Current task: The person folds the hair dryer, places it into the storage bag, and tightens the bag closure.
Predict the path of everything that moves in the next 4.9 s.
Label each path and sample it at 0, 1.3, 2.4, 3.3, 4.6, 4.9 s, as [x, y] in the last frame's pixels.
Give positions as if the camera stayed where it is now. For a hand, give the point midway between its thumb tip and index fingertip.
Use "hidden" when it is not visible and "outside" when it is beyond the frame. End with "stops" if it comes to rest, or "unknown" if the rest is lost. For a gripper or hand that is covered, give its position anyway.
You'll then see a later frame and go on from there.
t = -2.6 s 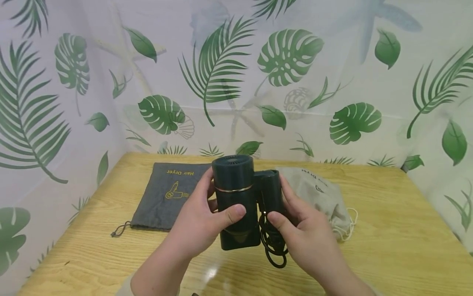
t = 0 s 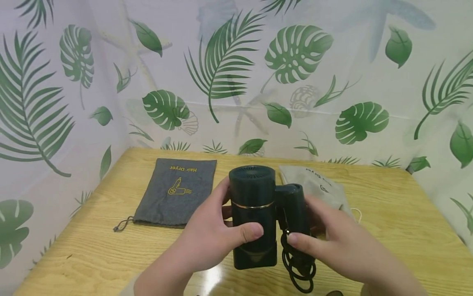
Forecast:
dark green folding hair dryer: [265, 217] [258, 212] [248, 203] [255, 204] [263, 194] [265, 194]
dark gray drawstring bag: [177, 192] [177, 192] [177, 192] [177, 192] [180, 191] [191, 188]
left hand: [263, 195] [257, 190] [246, 179] [239, 173] [166, 211] [177, 215]
right hand: [288, 210] [284, 203] [277, 197] [281, 189] [291, 182] [293, 181]

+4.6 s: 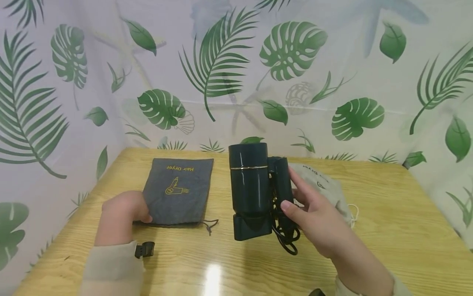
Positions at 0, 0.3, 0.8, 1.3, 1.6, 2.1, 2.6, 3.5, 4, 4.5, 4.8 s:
dark green folding hair dryer: [259, 192] [261, 192] [261, 193] [259, 197] [259, 198] [257, 210] [253, 222] [247, 230] [243, 236] [243, 233] [246, 228]
dark gray drawstring bag: [177, 191] [188, 188] [192, 186] [193, 187] [193, 186] [195, 185] [199, 185] [210, 190] [210, 193] [216, 195] [219, 193]
left hand: [164, 210] [175, 214] [190, 203] [206, 206] [214, 200] [220, 191] [222, 179] [238, 187] [242, 190] [248, 196] [250, 198]
right hand: [287, 179] [288, 179] [287, 180] [286, 182] [285, 183] [279, 191] [274, 201] [266, 210] [261, 217] [264, 216] [267, 211]

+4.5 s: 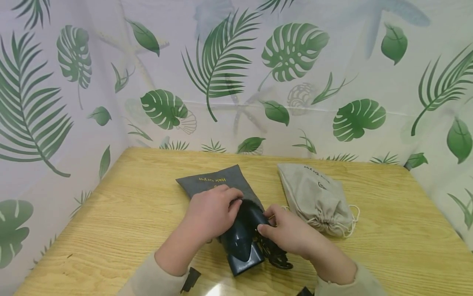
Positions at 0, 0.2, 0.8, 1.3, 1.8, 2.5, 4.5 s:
dark green folding hair dryer: [244, 233] [247, 228] [252, 223] [252, 221] [253, 217] [254, 212] hidden
dark gray drawstring bag: [218, 194] [221, 192] [225, 188] [224, 188] [223, 188] [218, 189] [232, 197]
left hand: [249, 195] [252, 197] [252, 199] [251, 199] [250, 198] [252, 196] [258, 210]
right hand: [265, 216] [268, 211] [269, 202] [270, 205] [274, 201] [270, 199] unknown

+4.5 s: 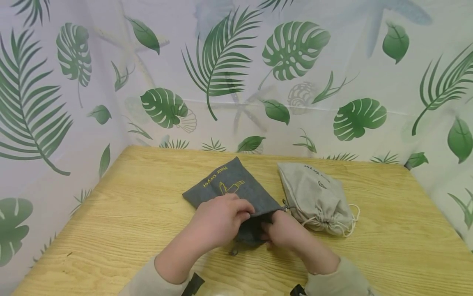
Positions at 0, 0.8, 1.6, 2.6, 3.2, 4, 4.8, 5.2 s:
dark gray drawstring bag: [232, 196] [229, 200] [231, 199] [238, 189] stops
left hand: [258, 209] [247, 224] [236, 218] [213, 223] [216, 220] [213, 209] [210, 201] [206, 199]

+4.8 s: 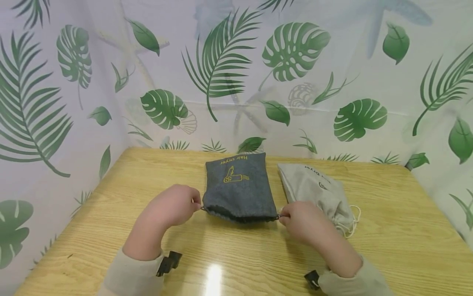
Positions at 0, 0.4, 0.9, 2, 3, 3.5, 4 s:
dark gray drawstring bag: [239, 187] [239, 187] [239, 186] [238, 179] [238, 176] stops
left hand: [211, 202] [206, 200] [203, 198] [188, 184] [178, 176] [173, 174] [169, 172]
right hand: [286, 217] [285, 213] [287, 210] [304, 199] [316, 193] [326, 189] [334, 188]

